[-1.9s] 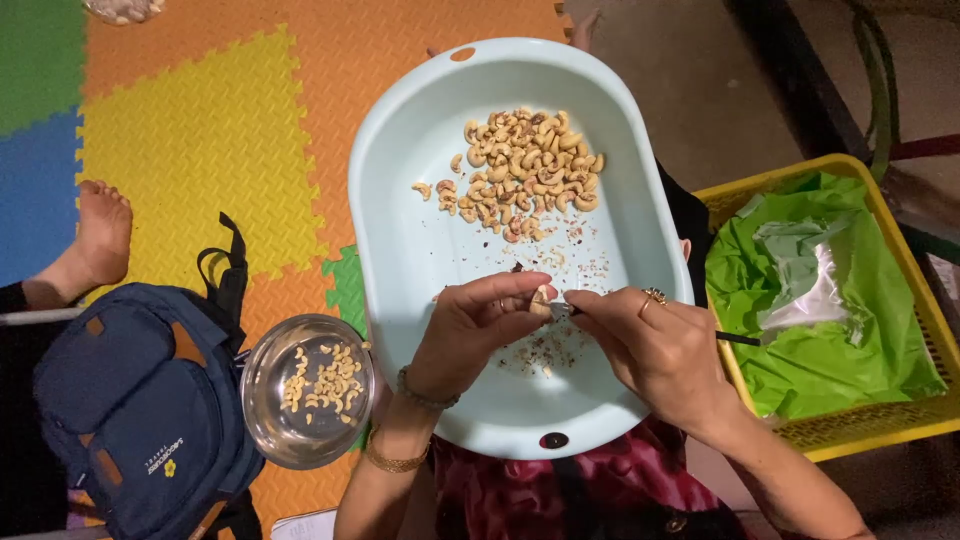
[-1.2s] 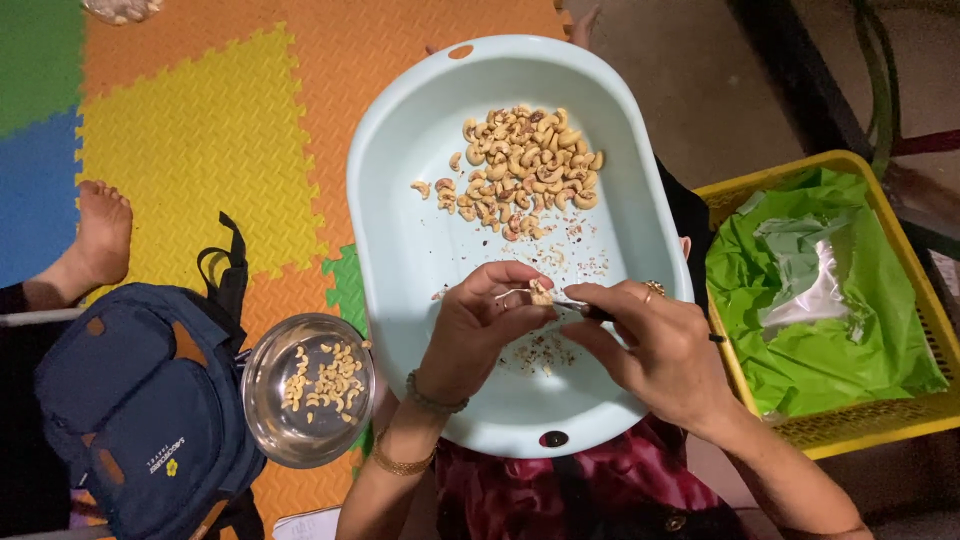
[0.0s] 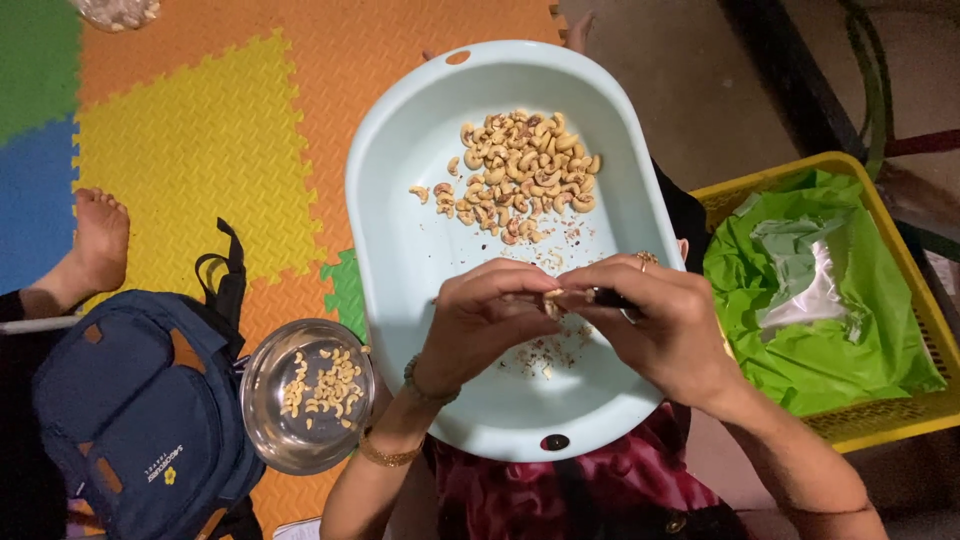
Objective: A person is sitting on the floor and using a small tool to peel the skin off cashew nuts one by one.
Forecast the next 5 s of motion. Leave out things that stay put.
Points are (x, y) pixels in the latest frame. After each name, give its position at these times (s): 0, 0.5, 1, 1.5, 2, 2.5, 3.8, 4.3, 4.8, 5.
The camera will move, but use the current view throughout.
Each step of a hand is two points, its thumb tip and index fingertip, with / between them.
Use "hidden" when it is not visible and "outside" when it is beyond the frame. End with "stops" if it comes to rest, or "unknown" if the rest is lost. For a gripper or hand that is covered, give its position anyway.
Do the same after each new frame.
small black-handled peeling knife: (618, 301) (602, 306) (604, 307) (610, 303) (608, 302) (606, 309) (609, 305) (596, 301) (627, 296) (644, 294)
cashew nut: (552, 305) (508, 277) (502, 281) (501, 284) (500, 288) (502, 292) (488, 297) (488, 298) (409, 298) (313, 337)
left hand: (553, 325)/(551, 284) (518, 308)/(503, 266) (508, 306)/(495, 266) (509, 316)/(495, 274) (508, 318)/(494, 274) (508, 321)/(502, 278) (493, 319)/(486, 284) (489, 293)/(490, 297) (398, 314)/(390, 294) (317, 345)/(303, 338)
right hand: (574, 302)/(559, 287) (552, 302)/(530, 286) (544, 307)/(529, 292) (540, 303)/(528, 292) (543, 302)/(532, 294) (550, 312)/(538, 299) (552, 303)/(545, 290) (545, 295)/(529, 284) (576, 284)/(566, 275) (587, 277)/(577, 268)

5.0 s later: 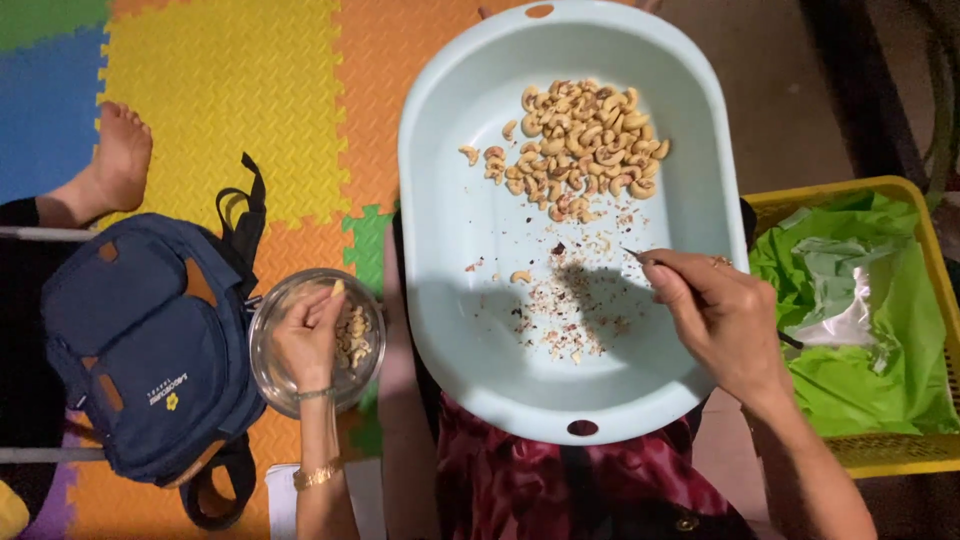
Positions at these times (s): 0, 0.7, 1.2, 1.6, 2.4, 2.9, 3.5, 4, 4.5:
small black-handled peeling knife: (711, 297) (710, 305) (667, 298) (673, 293) (628, 265) (633, 239) (655, 284) (661, 281) (662, 295)
cashew nut: (521, 276) (529, 268) (591, 268) (607, 278) (558, 254) stops
left hand: (341, 297)/(328, 288) (518, 257)/(523, 261) (581, 289)/(588, 260) (600, 305)/(608, 272) (563, 279)/(561, 239) (536, 257)/(557, 238) (538, 262)/(552, 243) (540, 264)/(554, 248) (552, 267)/(561, 240)
right hand: (651, 270)/(640, 259) (653, 289)/(647, 276) (615, 291)/(610, 268) (613, 283)/(611, 270) (573, 255)/(562, 243) (614, 234)/(581, 221) (594, 272)/(579, 256) (595, 267)/(587, 247) (609, 277)/(595, 260)

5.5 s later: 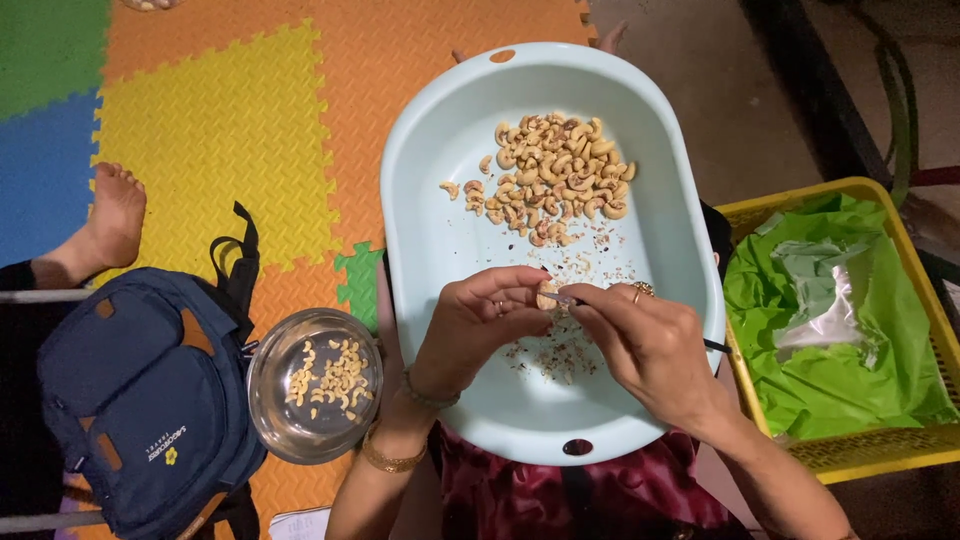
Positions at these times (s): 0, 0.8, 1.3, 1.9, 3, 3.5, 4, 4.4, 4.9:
left hand: (543, 319)/(544, 278) (532, 307)/(537, 272) (530, 314)/(535, 277) (525, 319)/(538, 285) (535, 307)/(540, 279) (540, 306)/(540, 274) (542, 313)/(546, 279) (536, 310)/(542, 277) (537, 329)/(547, 299)

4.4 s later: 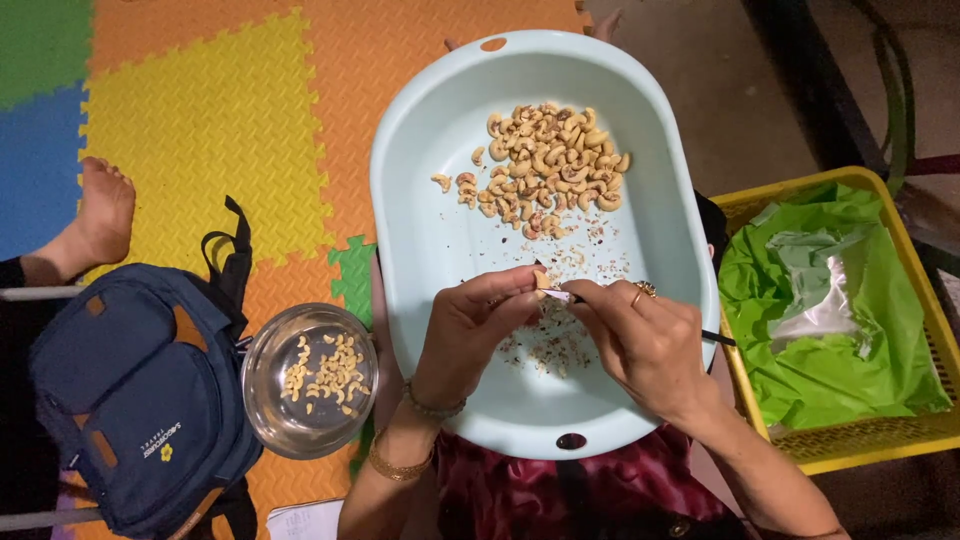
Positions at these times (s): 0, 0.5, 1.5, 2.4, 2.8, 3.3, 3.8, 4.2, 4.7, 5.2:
small black-handled peeling knife: (638, 316) (638, 307) (624, 318) (671, 306) (656, 309) (650, 321) (598, 356) (613, 338) (644, 326) (651, 326)
cashew nut: (542, 280) (544, 304) (547, 299) (437, 298) (394, 297) hidden hidden hidden hidden hidden
cashew nut: hidden hidden hidden hidden hidden hidden (448, 326) (529, 304) (547, 287) (554, 288)
left hand: (529, 304)/(536, 270) (531, 324)/(541, 293) (552, 315)/(549, 280) (353, 283)/(357, 271) (400, 302)/(391, 287) (329, 335)/(342, 345) (444, 338)/(447, 304) (523, 312)/(529, 293) (545, 307)/(543, 274) (555, 303)/(553, 276)
right hand: (580, 305)/(574, 295) (580, 296)/(573, 290) (569, 309)/(562, 301) (640, 305)/(634, 282) (627, 313)/(623, 288) (615, 325)/(611, 300) (555, 352)/(538, 327) (563, 333)/(551, 307) (586, 306)/(578, 293) (595, 307)/(584, 297)

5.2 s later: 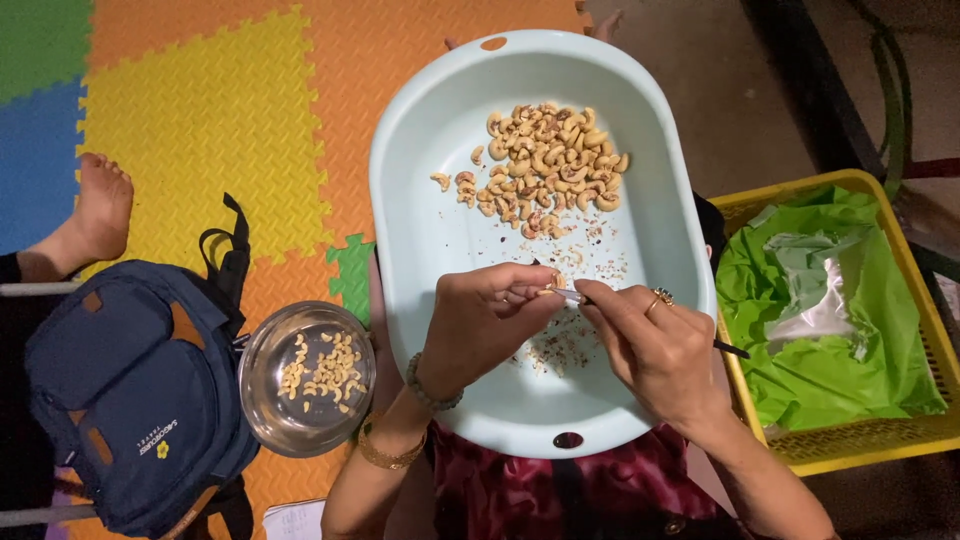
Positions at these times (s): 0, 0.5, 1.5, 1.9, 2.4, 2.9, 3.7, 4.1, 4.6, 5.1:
cashew nut: (555, 283) (569, 298) (551, 275) (548, 279) (548, 284) (561, 283) (557, 280) (553, 277) (550, 284) (549, 284)
left hand: (555, 299)/(554, 272) (571, 313)/(572, 293) (550, 294)/(549, 265) (550, 297)/(544, 269) (552, 302)/(554, 268) (558, 301)/(559, 270) (551, 298)/(553, 272) (548, 296)/(548, 270) (549, 297)/(554, 273) (550, 305)/(548, 276)

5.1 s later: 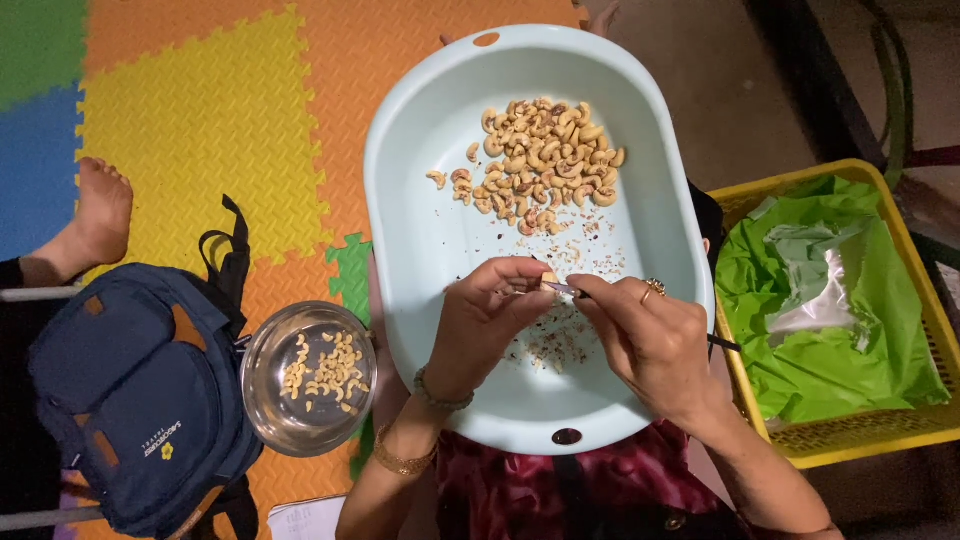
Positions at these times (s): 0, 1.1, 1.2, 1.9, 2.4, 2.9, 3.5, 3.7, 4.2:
small black-handled peeling knife: (641, 315) (624, 305) (624, 304) (635, 303) (642, 313) (648, 307) (670, 308) (667, 310) (677, 309)
cashew nut: (546, 282) (562, 287) (568, 287) (575, 292) (557, 271) (560, 286) hidden hidden hidden
left hand: (547, 303)/(545, 274) (566, 304)/(561, 279) (564, 303)/(562, 280) (569, 310)/(564, 273) (544, 286)/(558, 256) (549, 292)/(564, 262) (351, 327)/(345, 303) (341, 342)/(333, 333) (436, 166)/(439, 150)
right hand: (585, 299)/(573, 285) (575, 300)/(563, 269) (583, 302)/(571, 275) (584, 299)/(571, 282) (586, 302)/(579, 281) (592, 290)/(584, 275) (608, 289)/(602, 273) (598, 292)/(596, 278) (608, 292)/(605, 277)

